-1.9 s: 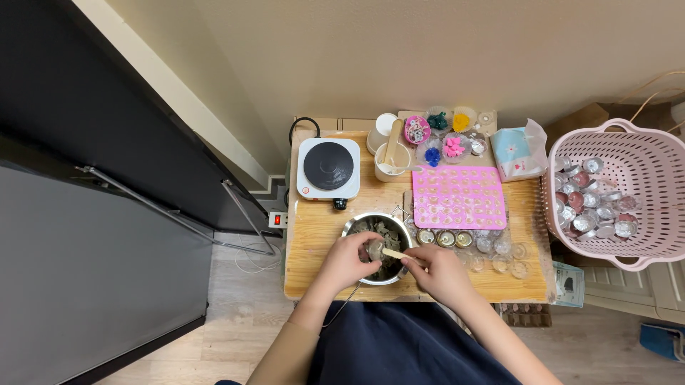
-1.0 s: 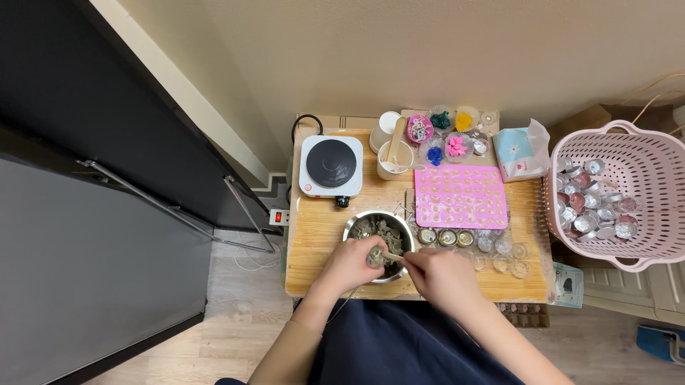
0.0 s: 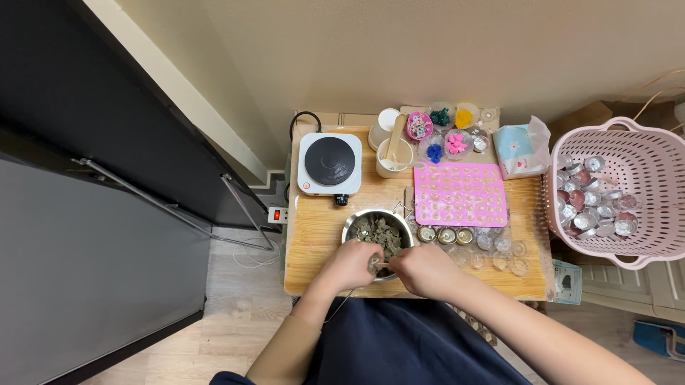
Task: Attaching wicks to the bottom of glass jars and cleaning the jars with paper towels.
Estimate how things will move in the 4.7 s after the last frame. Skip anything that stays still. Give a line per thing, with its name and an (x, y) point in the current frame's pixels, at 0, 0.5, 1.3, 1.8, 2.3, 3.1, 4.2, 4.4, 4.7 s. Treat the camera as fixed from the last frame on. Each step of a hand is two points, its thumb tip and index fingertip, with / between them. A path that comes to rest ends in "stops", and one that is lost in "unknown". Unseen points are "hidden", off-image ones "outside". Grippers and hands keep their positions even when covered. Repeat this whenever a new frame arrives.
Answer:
wooden craft stick: (384, 264) (382, 248) (380, 259) (385, 258) (391, 251) (382, 259) (391, 247) (385, 249) (387, 251)
small clear candle cup: (375, 264) (373, 245) (373, 253) (378, 255) (365, 244) (374, 251) (365, 242) stops
left hand: (372, 271)/(382, 262) (373, 260)/(375, 238) (387, 273)/(375, 255) (390, 274)/(388, 257) (374, 257)/(366, 226) (381, 273)/(382, 241) (375, 263)/(371, 232) stops
right hand: (400, 272)/(401, 273) (391, 253)/(393, 254) (390, 262)/(388, 271) (394, 258)/(393, 270) (401, 259)/(395, 265) (392, 264)/(389, 258) (404, 256)/(400, 245) (397, 257)/(393, 246) (397, 259)/(395, 248)

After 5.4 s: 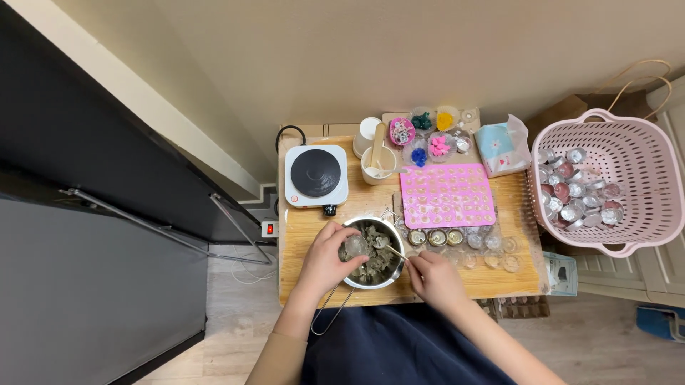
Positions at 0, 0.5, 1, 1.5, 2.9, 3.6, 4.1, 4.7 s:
wooden craft stick: (395, 252) (413, 246) (451, 260) (484, 272) (375, 257) (372, 267) stops
small clear candle cup: (354, 247) (377, 250) (414, 258) hidden hidden hidden hidden hidden
small clear candle cup: hidden (420, 283) (420, 283) hidden (363, 257) (365, 264) stops
left hand: (366, 259)/(358, 234) (385, 270)/(385, 238) (425, 287)/(427, 247) (419, 276)/(424, 267) (382, 267)/(372, 250) (371, 267)/(370, 261) stops
right hand: (409, 264)/(414, 268) (420, 259)/(415, 263) (442, 267)/(442, 268) (475, 278)/(481, 282) (389, 260)/(393, 259) (382, 273)/(387, 273) (379, 272)/(386, 274) (376, 271)/(382, 274)

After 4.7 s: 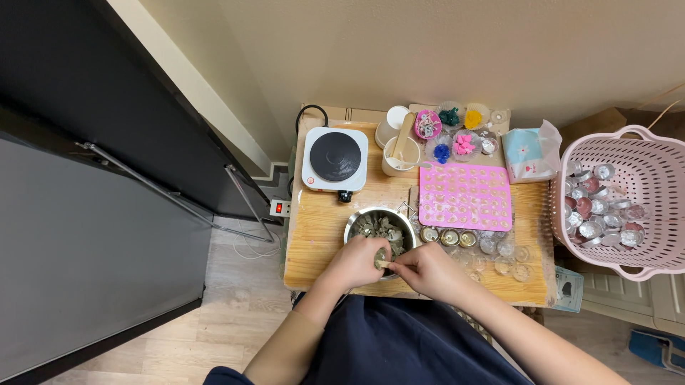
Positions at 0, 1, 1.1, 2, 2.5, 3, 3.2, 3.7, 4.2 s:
small clear candle cup: (381, 258) (380, 264) (382, 265) (381, 255) (384, 252) (383, 247) (377, 248) (369, 247) (370, 248)
left hand: (390, 264)/(388, 260) (385, 271)/(387, 264) (378, 275)/(388, 266) (395, 265)/(389, 255) (400, 265)/(393, 257) (396, 263)/(387, 238) (380, 263)/(382, 239) (382, 262)/(373, 241) (382, 263)/(376, 245)
right hand: (391, 268)/(397, 273) (389, 272)/(394, 276) (389, 272)/(394, 278) (387, 268)/(390, 268) (392, 265)/(395, 270) (390, 255)/(396, 269) (392, 258)/(394, 269) (388, 262)/(386, 261) (390, 261)/(386, 256)

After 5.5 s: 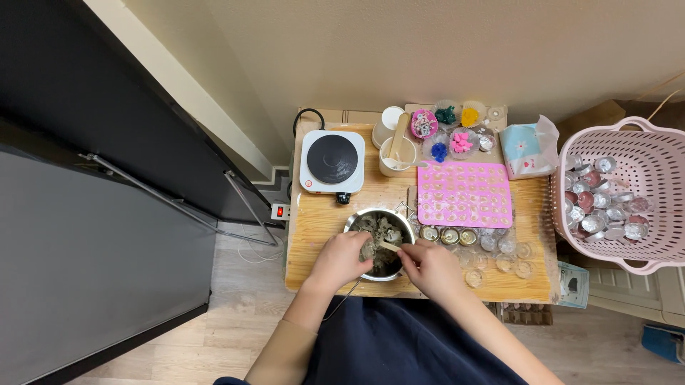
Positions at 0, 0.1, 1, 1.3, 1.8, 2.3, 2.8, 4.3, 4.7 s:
wooden craft stick: (391, 247) (387, 250) (390, 244) (395, 244) (402, 241) (406, 234) (390, 254) (388, 261) (382, 263)
left hand: (370, 258)/(369, 239) (368, 260)/(365, 244) (368, 259)/(371, 236) (365, 250)/(370, 228) (372, 257)/(370, 238) (376, 255)/(370, 234) (388, 259)/(381, 244) (376, 262)/(385, 252) (376, 259)/(381, 252)
right hand: (400, 254)/(401, 252) (397, 257)/(398, 254) (400, 252)/(401, 248) (405, 253)/(406, 246) (415, 254)/(414, 244) (419, 248)/(418, 238) (403, 261)/(409, 260) (399, 265)/(400, 264) (390, 271)/(397, 275)

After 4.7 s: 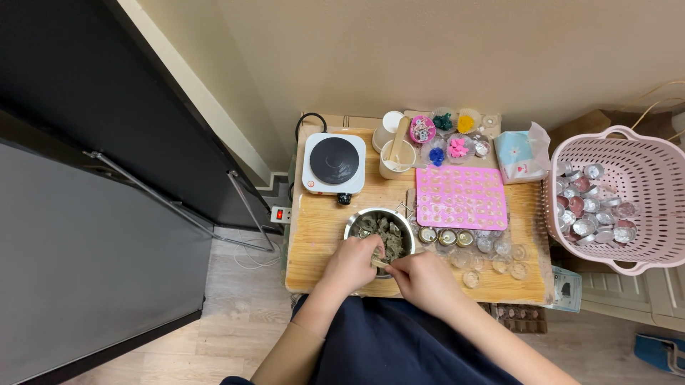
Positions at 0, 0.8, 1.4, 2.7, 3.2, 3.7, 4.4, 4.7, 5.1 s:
wooden craft stick: (381, 264) (379, 265) (373, 255) (388, 249) (382, 258) (383, 258) (375, 255) stops
small clear candle cup: (376, 258) (376, 259) (370, 250) (365, 247) (369, 249) (375, 253) (366, 251) stops
left hand: (375, 261)/(380, 254) (379, 266)/(383, 256) (378, 266)/(377, 244) (366, 258)/(364, 231) (376, 262)/(378, 239) (382, 263)/(380, 242) (377, 254)/(372, 244) (377, 255)/(372, 246) (375, 262)/(374, 249)
right hand: (389, 271)/(395, 276) (384, 270)/(388, 273) (380, 258)/(380, 260) (395, 254)/(397, 251) (393, 264)/(394, 266) (394, 263)/(396, 267) (382, 261)/(383, 261) (381, 259)/(380, 259) (377, 255)/(377, 256)

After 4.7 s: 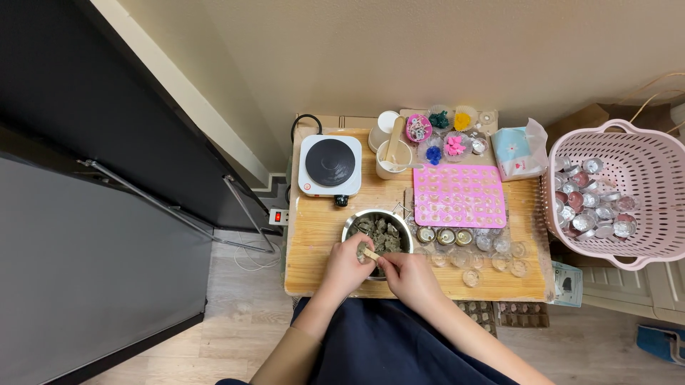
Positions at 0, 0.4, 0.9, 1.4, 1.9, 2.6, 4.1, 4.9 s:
left hand: (375, 256)/(370, 247) (374, 263)/(373, 250) (371, 262)/(365, 242) (368, 272)/(372, 256) (366, 272)/(373, 254) (368, 266)/(372, 247) (382, 266)/(385, 245) (376, 268)/(381, 248)
right hand: (380, 260)/(378, 260) (376, 256)/(376, 257) (389, 256)/(386, 262) (392, 259)/(390, 253) (387, 268)/(389, 268) (385, 266)/(379, 277) (391, 253)/(394, 261) (396, 255)/(393, 266)

